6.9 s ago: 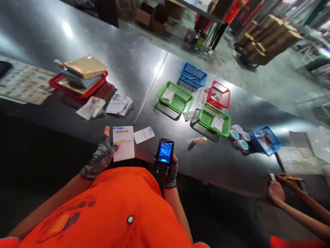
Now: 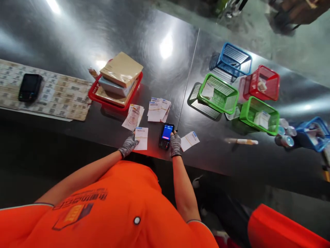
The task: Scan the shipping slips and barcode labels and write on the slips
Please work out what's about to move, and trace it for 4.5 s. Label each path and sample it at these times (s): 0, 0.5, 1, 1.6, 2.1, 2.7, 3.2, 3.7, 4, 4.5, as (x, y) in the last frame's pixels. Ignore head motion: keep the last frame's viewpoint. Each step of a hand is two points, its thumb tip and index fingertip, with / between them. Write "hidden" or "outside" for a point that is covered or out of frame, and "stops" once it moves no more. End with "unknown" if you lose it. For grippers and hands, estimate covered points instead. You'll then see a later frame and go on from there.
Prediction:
black pen: hidden hidden (178, 144) (152, 138) (151, 141) (149, 144) stops
left hand: (144, 141)/(142, 131) (138, 144)/(140, 138) stops
right hand: (172, 131)/(171, 132) (175, 137)/(174, 134) (180, 133)/(182, 130) (161, 131)/(154, 134) unknown

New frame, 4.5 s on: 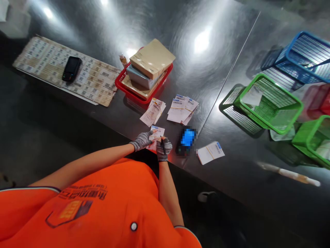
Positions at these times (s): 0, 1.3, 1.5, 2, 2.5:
banded bundle of white shipping slips: (156, 138) (156, 138) (156, 138) (156, 137) (187, 113)
black pen: (163, 146) (163, 147) (163, 146) (169, 148) (187, 180)
left hand: (153, 141)/(156, 132) (153, 141)/(156, 132) (154, 140)/(156, 131) (152, 141)/(155, 133) (183, 114)/(185, 108)
right hand: (159, 137)/(158, 139) (161, 139)/(159, 140) (161, 138)/(159, 140) (165, 140)/(162, 141) (189, 166)/(186, 161)

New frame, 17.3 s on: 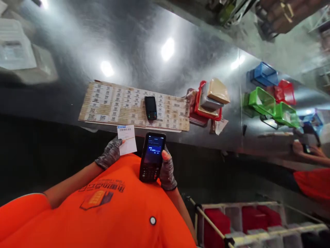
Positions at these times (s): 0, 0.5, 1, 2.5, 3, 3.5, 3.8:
black handheld scanner with lit screen: (152, 157) (207, 182) (253, 165) (258, 138) (242, 122) stops
banded bundle of white shipping slips: (127, 139) (192, 154) (241, 140) hidden hidden hidden (255, 134)
black pen: (244, 130) (244, 130) (244, 130) (244, 130) (244, 130) (250, 141) (253, 142)
left hand: (127, 140)/(126, 137) (198, 156)/(193, 154) (249, 143)/(236, 138) unknown
right hand: (159, 149)/(153, 141) (225, 182)/(197, 174) (268, 163)/(242, 157) (263, 130)/(260, 136) (248, 127)/(243, 126) (256, 136)/(251, 137) (257, 140)/(252, 139)

